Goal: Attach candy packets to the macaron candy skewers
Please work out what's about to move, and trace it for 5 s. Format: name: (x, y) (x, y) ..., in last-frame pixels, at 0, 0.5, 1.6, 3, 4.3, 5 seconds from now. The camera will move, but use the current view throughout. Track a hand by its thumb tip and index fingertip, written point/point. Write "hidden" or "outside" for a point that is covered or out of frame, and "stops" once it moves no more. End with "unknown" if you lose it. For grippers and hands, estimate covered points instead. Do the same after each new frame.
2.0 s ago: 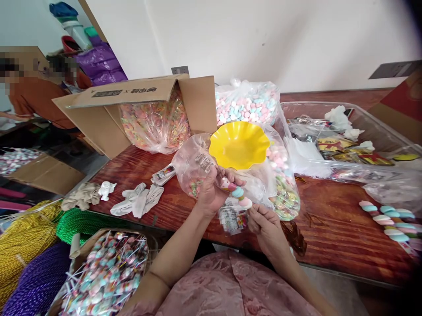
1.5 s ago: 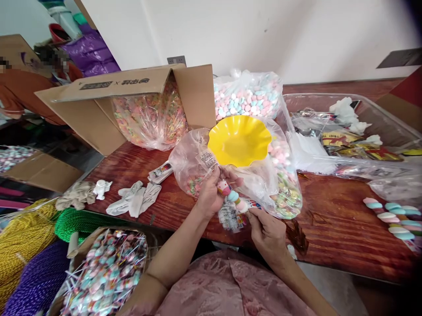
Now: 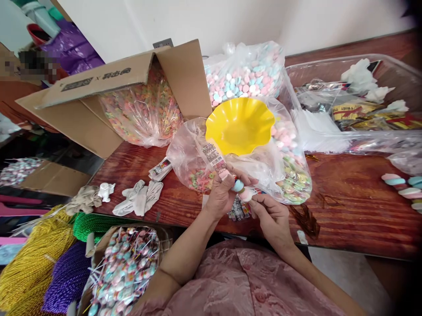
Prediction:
pastel macaron candy skewer: (237, 185) (238, 185) (236, 189) (240, 193) (233, 187) (222, 188)
clear printed candy packet: (219, 163) (219, 170) (216, 172) (224, 189) (218, 176) (214, 183)
left hand: (234, 176)/(235, 175) (217, 162)/(237, 172) (223, 174)/(232, 180) (220, 169)/(229, 185) (231, 191)/(236, 185) (230, 177)/(229, 186)
right hand: (252, 201)/(248, 206) (258, 200)/(253, 198) (253, 199)/(252, 207) (266, 199)/(257, 197) (251, 202)/(244, 199) (245, 202)/(242, 208)

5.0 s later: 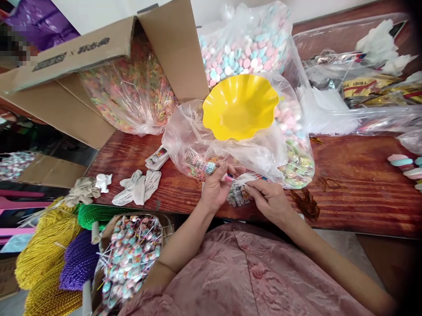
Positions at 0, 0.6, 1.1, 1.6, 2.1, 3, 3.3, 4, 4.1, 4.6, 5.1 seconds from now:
pastel macaron candy skewer: (221, 175) (220, 167) (232, 154) hidden hidden (286, 187) (279, 179) (271, 169) (268, 170) (272, 166) (302, 224)
clear printed candy packet: (212, 170) (219, 165) (232, 153) hidden hidden (288, 186) (281, 179) (273, 168) (270, 169) (274, 165) (305, 225)
gold twist tie: hidden hidden hidden hidden hidden hidden hidden (251, 180) (249, 180) (253, 180) (265, 206)
left hand: (230, 163)/(228, 172) (227, 177)/(233, 170) (244, 171)/(245, 182) (243, 203)/(246, 204) (255, 199)/(245, 205) (264, 193)/(258, 204) (267, 190)/(261, 198) (257, 186)/(253, 199) (254, 186)/(249, 198) (253, 183)/(248, 196) (266, 214)/(262, 219)
right hand: (245, 188)/(242, 194) (248, 188)/(244, 193) (256, 191)/(246, 185) (261, 197)/(261, 197) (259, 199)/(264, 203) (326, 179)/(316, 175) (339, 186)/(334, 189) (258, 187)/(249, 184) (256, 187)/(248, 183) (259, 188)/(264, 187) unknown

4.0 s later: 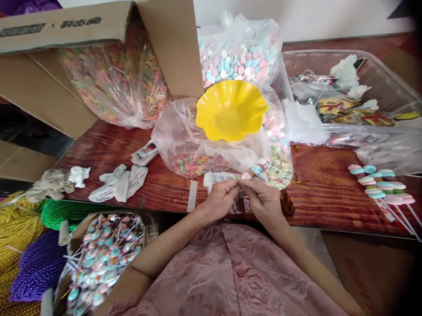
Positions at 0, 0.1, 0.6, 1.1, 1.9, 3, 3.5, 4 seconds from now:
pastel macaron candy skewer: (256, 171) (253, 171) (257, 168) (279, 220) (256, 248) (216, 180) (151, 215) hidden
clear printed candy packet: (257, 170) (255, 170) (259, 167) (282, 221) (257, 251) (214, 180) (151, 215) hidden
gold twist tie: (237, 180) (236, 180) (239, 180) (249, 205) (238, 208) (239, 188) (170, 211) hidden
left hand: (243, 186)/(238, 198) (240, 186)/(235, 198) (239, 183)/(233, 196) (249, 211)/(245, 217) (242, 208)/(232, 213) (223, 184)/(230, 179) (161, 213)/(165, 207) (143, 216)/(143, 222)
right hand: (243, 187)/(235, 184) (241, 187)/(234, 183) (244, 189)/(248, 187) unknown

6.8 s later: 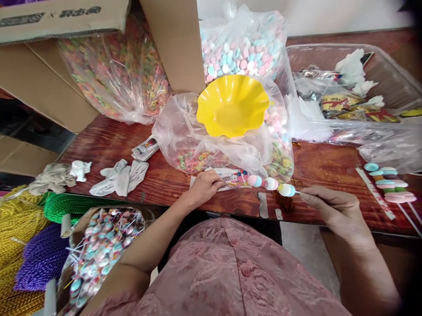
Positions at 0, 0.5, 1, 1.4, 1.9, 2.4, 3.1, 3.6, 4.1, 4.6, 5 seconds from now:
pastel macaron candy skewer: (269, 183) (255, 187) (247, 191) (250, 192) (253, 197) (252, 197) (240, 192) (238, 194) (244, 202) (244, 195) (243, 199)
clear printed candy packet: (223, 179) (219, 182) (221, 187) (233, 193) (241, 202) (244, 198) (234, 195) (227, 201) (234, 208) (234, 198) (236, 200)
left hand: (224, 183)/(224, 186) (226, 184)/(224, 187) (234, 190)/(232, 191) (244, 202)/(235, 196) (256, 227)/(253, 209) (268, 221)/(258, 208) (247, 221)/(242, 205) (251, 216)/(245, 202) (247, 237)/(238, 220) (256, 212)/(246, 203) (259, 214)/(259, 204)
right hand: (300, 196)/(296, 193) (288, 199)/(285, 198) (281, 205)/(275, 203) (287, 202)/(279, 201) (275, 186)/(285, 194) (269, 185)/(270, 192) (256, 174)/(264, 183) (253, 178)/(255, 186) (257, 178)/(262, 188) (261, 185)/(264, 192) (258, 189)/(258, 194)

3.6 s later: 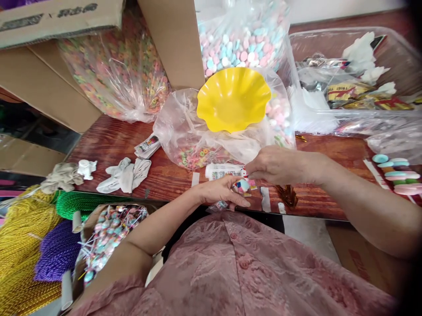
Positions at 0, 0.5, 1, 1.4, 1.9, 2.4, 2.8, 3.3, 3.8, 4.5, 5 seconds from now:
pastel macaron candy skewer: (238, 188) (243, 195) (244, 189) (242, 193) (237, 189) (237, 192) (221, 205) (222, 191) (216, 177) (233, 187) (233, 188)
clear printed candy packet: (229, 196) (235, 202) (235, 192) (238, 194) (232, 193) (233, 195) (219, 207) (221, 194) (215, 180) (233, 191) (232, 192)
left hand: (253, 210)/(247, 196) (248, 230)/(240, 214) (258, 206)/(248, 197) (260, 207)/(260, 198) (254, 205)/(245, 197) (255, 209)/(253, 196) (250, 203)/(249, 191) (243, 176)/(241, 182) (223, 150)/(225, 160) (240, 164)/(239, 169) (240, 167)/(241, 173)
right hand: (254, 172)/(256, 180) (258, 172)/(264, 181) (263, 179)/(266, 186) (260, 183)/(259, 188) (249, 174)/(248, 179) (257, 180)/(255, 186) (242, 188)/(243, 193) (242, 165)/(240, 170) (231, 167)/(232, 155) (238, 156)/(239, 163) (237, 164)/(243, 171)

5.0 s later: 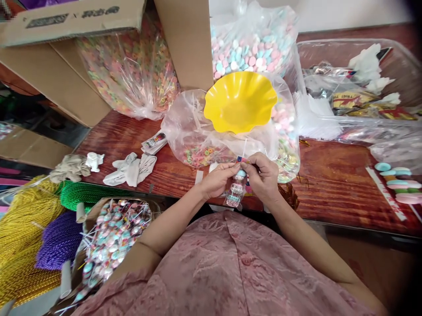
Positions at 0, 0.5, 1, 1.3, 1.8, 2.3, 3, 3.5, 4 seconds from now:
pastel macaron candy skewer: (237, 186) (224, 194) (234, 203) (239, 208) (243, 193) (243, 192) (242, 184) (236, 185) (235, 191)
clear printed candy packet: (236, 190) (221, 196) (231, 204) (237, 209) (242, 195) (241, 194) (242, 186) (235, 186) (233, 193)
gold twist tie: hidden hidden hidden hidden hidden (350, 159) (256, 171) (242, 168) (246, 173)
left hand: (246, 166)/(245, 172) (242, 184)/(236, 191) (253, 195)/(246, 201) (265, 205)/(253, 211) (262, 185)/(259, 188) (259, 182)/(254, 183) (254, 176)/(256, 183) (248, 173)/(247, 175) (251, 182)/(248, 184)
right hand: (242, 163)/(247, 170) (246, 180)/(230, 177) (255, 192)/(255, 197) (267, 201)/(261, 203) (309, 179)/(307, 184) (352, 167)/(351, 171) (259, 174)/(254, 174) (250, 175)/(252, 165) (249, 182)/(251, 186)

